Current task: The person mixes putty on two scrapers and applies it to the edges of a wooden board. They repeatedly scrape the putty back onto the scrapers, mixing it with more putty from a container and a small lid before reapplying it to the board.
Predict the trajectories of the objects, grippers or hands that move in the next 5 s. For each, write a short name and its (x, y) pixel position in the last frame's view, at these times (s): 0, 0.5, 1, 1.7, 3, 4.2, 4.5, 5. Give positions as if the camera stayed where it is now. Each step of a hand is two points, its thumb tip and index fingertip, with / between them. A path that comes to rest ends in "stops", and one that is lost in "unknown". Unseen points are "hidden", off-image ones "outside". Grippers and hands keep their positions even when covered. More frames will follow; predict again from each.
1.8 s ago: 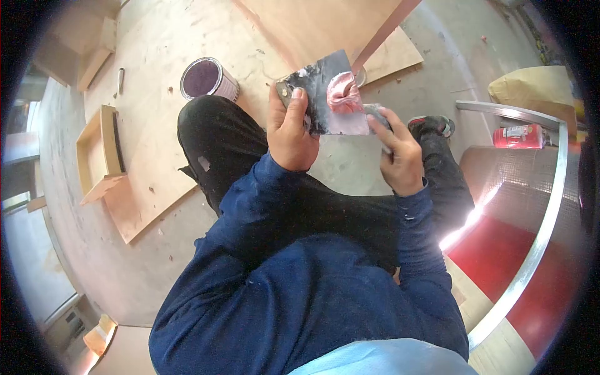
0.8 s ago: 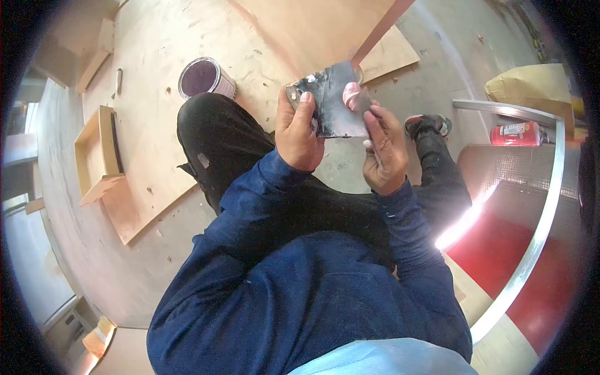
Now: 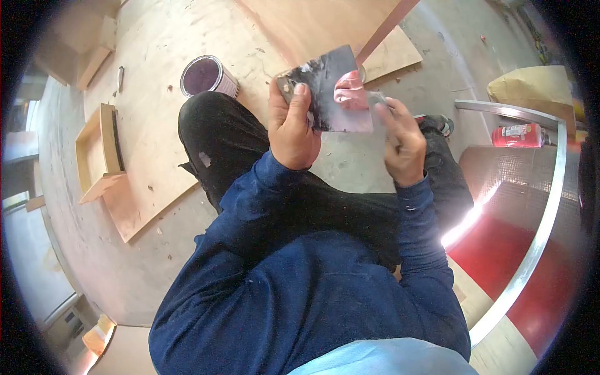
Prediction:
dark putty-stained metal scraper: (326, 92) (343, 105) (339, 95) (327, 97) (328, 93) (260, 14) (235, 43) (209, 62)
gray metal scraper: (377, 105) (383, 113) (398, 105) (386, 115) (372, 88) (344, 102) (340, 127) (326, 118)
left hand: (303, 86)/(300, 69) (327, 112)/(323, 95) (314, 94)/(312, 80) (311, 95)/(310, 82) (333, 69)/(340, 58) (226, 19)/(210, 14) (221, 46)/(223, 33) (194, 60)/(198, 53)
right hand: (394, 128)/(387, 104) (389, 135)/(395, 122) (390, 123)/(398, 102) (397, 145)/(375, 119) (369, 123)/(376, 105) (353, 119)/(337, 100) (342, 133)/(341, 120) (324, 124)/(327, 116)

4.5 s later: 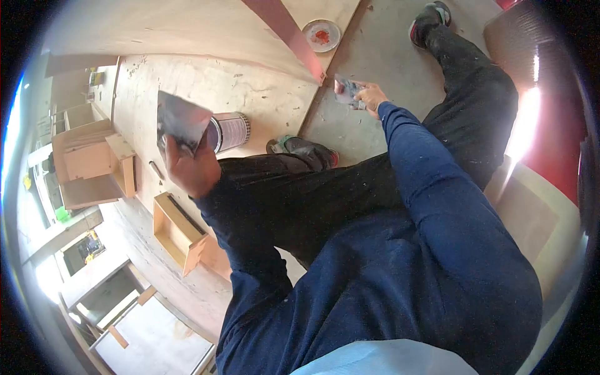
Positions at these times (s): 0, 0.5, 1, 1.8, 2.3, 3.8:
dark putty-stained metal scraper: (182, 120) (187, 137) (195, 132) (198, 138) (203, 130) (197, 133)
gray metal scraper: (350, 91) (334, 90) (336, 88) (324, 86) (300, 102) (329, 101)
left hand: (172, 134)/(168, 121) (173, 149)/(174, 137) (178, 141)/(184, 131) (182, 144)/(185, 136) (185, 142)/(191, 126) (182, 143)/(191, 128)
right hand: (355, 96)/(347, 84) (336, 97)/(334, 87) (338, 92)/(336, 82) (317, 94)/(323, 78) (304, 110)/(298, 97) (332, 89)/(328, 91)

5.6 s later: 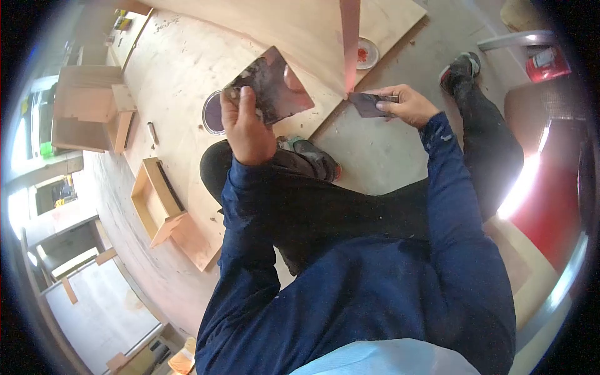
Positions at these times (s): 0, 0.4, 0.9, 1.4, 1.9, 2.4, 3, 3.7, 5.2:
dark putty-stained metal scraper: (269, 87) (286, 92) (247, 88) (260, 84) (267, 82) (266, 86) (255, 89) (300, 96) (288, 80)
gray metal scraper: (371, 104) (323, 76) (366, 115) (356, 98) (364, 95) (350, 103) (363, 100) (343, 94) (364, 58)
left hand: (254, 95)/(249, 81) (268, 92)/(261, 79) (223, 93)/(221, 83) (241, 82)/(237, 75) (245, 79)/(239, 73) (248, 81)/(237, 75) (233, 98)/(232, 85) (282, 97)/(283, 82) (281, 93)/(275, 84)
right hand: (380, 109)/(367, 100) (347, 100)/(319, 84) (365, 116)/(362, 107) (354, 103)/(353, 100) (361, 102)/(364, 97) (349, 99)/(347, 98) (368, 96)/(366, 96) (340, 101)/(333, 68) (361, 76)/(346, 45)

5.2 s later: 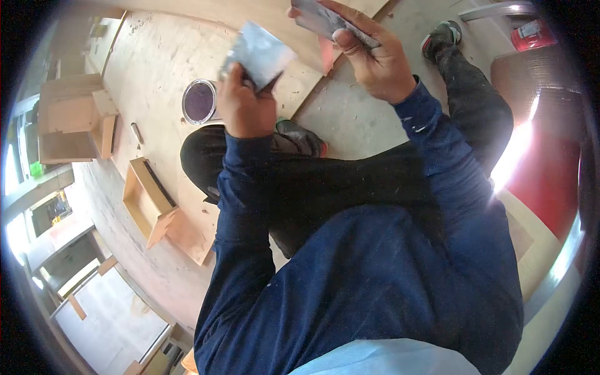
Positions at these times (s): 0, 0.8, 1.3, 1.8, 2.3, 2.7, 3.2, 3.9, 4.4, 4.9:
dark putty-stained metal scraper: (258, 56) (250, 54) (294, 69) (234, 70) (246, 64) (250, 65) (249, 66) (255, 65) (261, 63) (275, 67)
gray metal scraper: (330, 21) (323, 83) (338, 76) (337, 96) (329, 85) (327, 83) (328, 83) (327, 82) (329, 76) (371, 31)
left hand: (252, 70)/(246, 61) (235, 70)/(217, 66) (267, 79)/(259, 66) (215, 71)/(203, 67) (234, 60)/(219, 54) (236, 60)/(220, 55) (230, 66)/(224, 64) (238, 61)/(228, 59) (246, 67)/(236, 58) (257, 75)/(264, 65)
right hand: (330, 40)/(310, 11) (336, 66)/(327, 64) (351, 57)/(337, 51) (340, 93)/(339, 90) (332, 83)/(330, 78) (328, 80)/(326, 73) (331, 81)/(331, 72) (332, 80)/(329, 72) (335, 74)/(334, 66) (378, 40)/(375, 19)

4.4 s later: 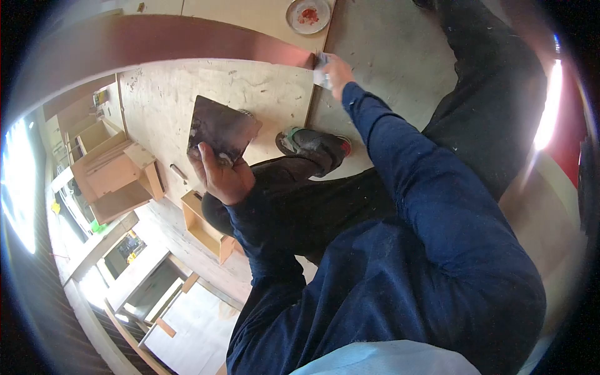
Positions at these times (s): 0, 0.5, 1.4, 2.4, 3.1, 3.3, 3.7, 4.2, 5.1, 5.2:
dark putty-stained metal scraper: (221, 128) (239, 121) (193, 148) (201, 138) (226, 144) (213, 150) (186, 147) (199, 131) (209, 120) (209, 121)
gray metal scraper: (322, 71) (304, 40) (334, 80) (356, 57) (284, 128) (287, 108) (304, 120) (335, 76) (323, 66) (321, 67)
left hand: (208, 145)/(197, 136) (226, 139)/(229, 122) (182, 163)/(184, 146) (190, 155)/(193, 136) (212, 157)/(205, 143) (197, 162)/(187, 152) (177, 163)/(173, 156) (186, 142)/(183, 133) (191, 130)/(188, 124) (191, 133)/(188, 125)
right hand: (326, 67)/(323, 57) (318, 48)/(300, 22) (332, 79)/(330, 68) (358, 56)/(358, 53) (305, 142)/(283, 127) (309, 122)/(281, 106) (302, 119)/(295, 118) (333, 77)/(331, 72) (320, 73)/(320, 64) (319, 74)/(319, 63)

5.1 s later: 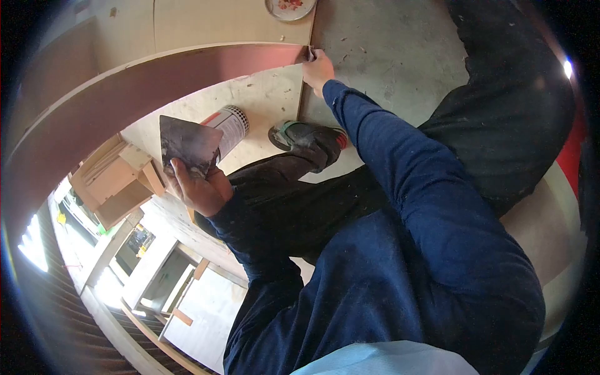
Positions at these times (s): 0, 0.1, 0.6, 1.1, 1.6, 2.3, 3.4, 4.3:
dark putty-stained metal scraper: (189, 145) (189, 147) (193, 155) (193, 158) (206, 175) (202, 167) (203, 163) (204, 161)
gray metal scraper: (311, 54) (309, 56) (276, 103) (215, 179) (233, 140) (318, 78) (316, 71) (311, 66)
left hand: (172, 163)/(168, 152) (172, 167)/(168, 154) (182, 175)/(179, 160) (195, 176)/(191, 168) (192, 185)/(181, 178) (187, 184)/(172, 179) (184, 178)/(177, 173) (186, 178)/(175, 172)
right hand: (309, 62)/(308, 52) (307, 64)/(306, 52) (285, 106)/(273, 93) (241, 189)/(214, 191) (261, 142)/(223, 156) (318, 78)/(320, 64) (313, 79)/(316, 68) (311, 77)/(309, 62)

